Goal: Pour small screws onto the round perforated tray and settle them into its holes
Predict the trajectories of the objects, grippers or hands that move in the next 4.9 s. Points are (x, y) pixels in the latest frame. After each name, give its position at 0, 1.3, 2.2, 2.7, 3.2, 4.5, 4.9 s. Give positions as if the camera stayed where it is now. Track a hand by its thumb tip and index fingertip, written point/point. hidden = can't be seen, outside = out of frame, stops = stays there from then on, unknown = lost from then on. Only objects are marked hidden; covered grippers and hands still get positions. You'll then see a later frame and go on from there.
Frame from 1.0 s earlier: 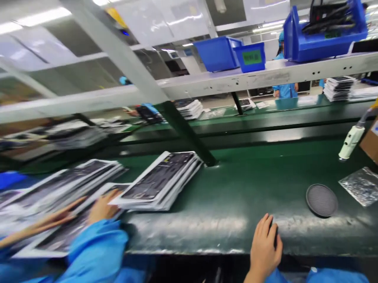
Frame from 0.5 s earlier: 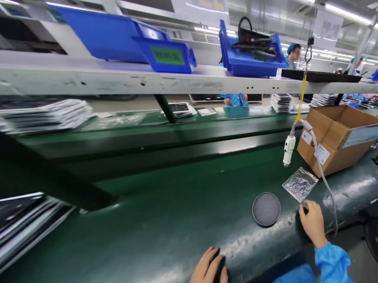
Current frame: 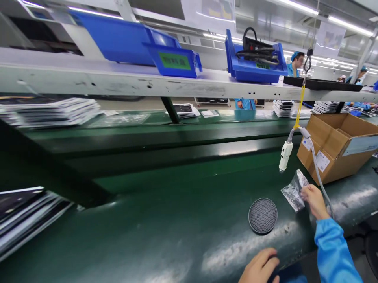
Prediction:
clear plastic bag of screws: (296, 190) (301, 209) (309, 205) (292, 188) (295, 189) (283, 204) (279, 201)
left hand: (275, 269)/(282, 256) (288, 200)/(288, 205) (306, 201)/(300, 210) (270, 194)/(269, 201) (268, 195)/(269, 204) (264, 219)/(266, 218) (261, 205)/(262, 206)
right hand: (303, 186)/(304, 192) (304, 213)/(314, 221) (322, 197)/(315, 203) (327, 204)/(313, 197) (327, 205)/(317, 199) (302, 210)/(301, 214) (297, 207)/(296, 208)

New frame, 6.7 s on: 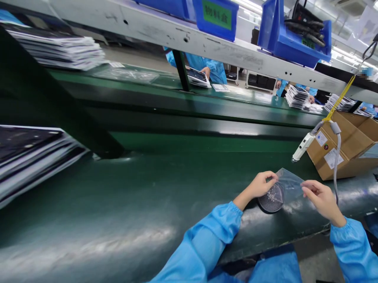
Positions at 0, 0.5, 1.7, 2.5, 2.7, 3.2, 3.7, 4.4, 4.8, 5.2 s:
clear plastic bag of screws: (288, 186) (306, 185) (310, 186) stops
round black perforated tray: (270, 197) (272, 195) (270, 198) (270, 197) (270, 196) (270, 197) (270, 197) (271, 196) (271, 198) (265, 204)
left hand: (275, 180)/(278, 179) (267, 205)/(268, 206) (268, 210)/(267, 213) (268, 211)/(267, 213) (269, 211)/(267, 213) (269, 212)/(267, 214) (269, 212)/(266, 214) (281, 215)/(279, 197) (280, 214)/(274, 192) (270, 225)/(268, 202)
right hand: (304, 189)/(302, 184) (316, 209)/(314, 200) (277, 198)/(277, 204) (283, 200)/(279, 201) (281, 200)/(278, 200) (280, 196)/(276, 197) (286, 193)/(282, 195) (307, 229)/(301, 228) (277, 189)/(272, 185) (276, 200)/(272, 196)

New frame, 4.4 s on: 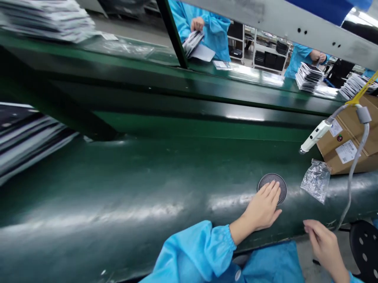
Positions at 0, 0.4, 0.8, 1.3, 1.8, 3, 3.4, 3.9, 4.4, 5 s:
round black perforated tray: (272, 189) (272, 191) (265, 197) (261, 200) (261, 194) (259, 198) (260, 198) (259, 202) stops
left hand: (281, 211)/(280, 191) (281, 209)/(275, 184) (269, 219)/(268, 194) (265, 219)/(261, 195) (268, 214)/(262, 187) (267, 218)/(267, 200) (263, 215)/(255, 193) (242, 231)/(248, 216) (254, 219)/(256, 195) (247, 217)/(249, 202)
right hand: (309, 228)/(303, 226) (279, 182)/(274, 177) (278, 194)/(273, 188) (277, 195)/(276, 202) (276, 188)/(275, 195) (275, 193)/(275, 200) (275, 194)/(275, 201) (261, 226)/(259, 206) (261, 223)/(260, 202) (254, 222)/(251, 204)

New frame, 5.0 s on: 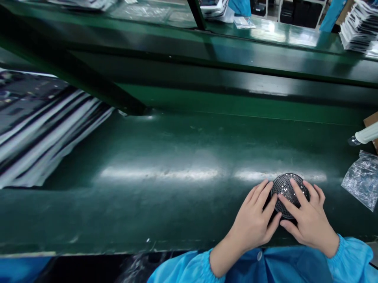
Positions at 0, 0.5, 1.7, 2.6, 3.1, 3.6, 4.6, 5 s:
left hand: (277, 212)/(279, 194) (278, 213)/(276, 192) (267, 215)/(272, 208) stops
right hand: (284, 216)/(280, 195) (282, 225)/(281, 205) (274, 220)/(275, 197) (272, 218)/(274, 195) (277, 218)/(280, 199) (277, 219)/(278, 198) (278, 206)/(280, 184) (283, 202)/(287, 181)

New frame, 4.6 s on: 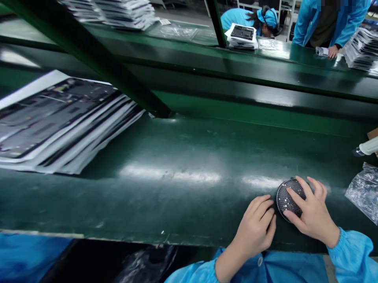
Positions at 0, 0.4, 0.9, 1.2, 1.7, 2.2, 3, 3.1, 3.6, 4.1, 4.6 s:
round black perforated tray: (293, 200) (293, 201) (293, 201) (293, 200) (292, 201) (294, 200) (295, 200) (296, 200) (303, 201) (305, 212) (306, 212)
left hand: (273, 215)/(278, 213) (273, 215)/(278, 212) (278, 216)/(279, 208) (278, 215)/(279, 210) (277, 214)/(279, 211) (277, 215)/(279, 212) (285, 218)/(291, 204) (292, 221)/(298, 200) (305, 214)/(304, 195) (305, 233)/(303, 207) (310, 249)/(313, 207)
right hand: (284, 209)/(285, 189) (288, 205)/(292, 186) (295, 203)/(299, 184) (296, 206)/(300, 187) (294, 201)/(299, 184) (303, 219)/(308, 200) (304, 219)/(311, 201) (302, 214)/(309, 196) (303, 206)/(307, 186) (308, 219)/(312, 201) (308, 217)/(312, 200)

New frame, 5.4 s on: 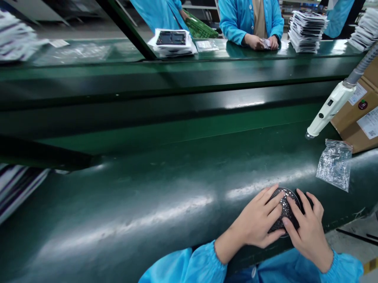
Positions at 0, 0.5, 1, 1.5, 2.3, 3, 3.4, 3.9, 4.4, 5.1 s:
round black perforated tray: (284, 211) (284, 210) (286, 209) (287, 209) (287, 209) (286, 210) (287, 210) (287, 211) (286, 211) (289, 197)
left hand: (285, 232)/(284, 206) (287, 234)/(279, 213) (290, 229)/(286, 213) (290, 225)/(288, 212) (289, 225)/(289, 213) (285, 235)/(288, 227) (293, 236)/(292, 215) (290, 236)/(288, 215) (275, 238)/(278, 225) (283, 215)/(282, 214)
right hand: (286, 215)/(288, 196) (287, 221)/(291, 200) (292, 218)/(294, 199) (292, 214)/(293, 196) (291, 214)/(294, 195) (295, 239)/(299, 216) (293, 238)/(300, 217) (289, 241)/(300, 215) (289, 234)/(299, 208) (316, 237)/(311, 232)

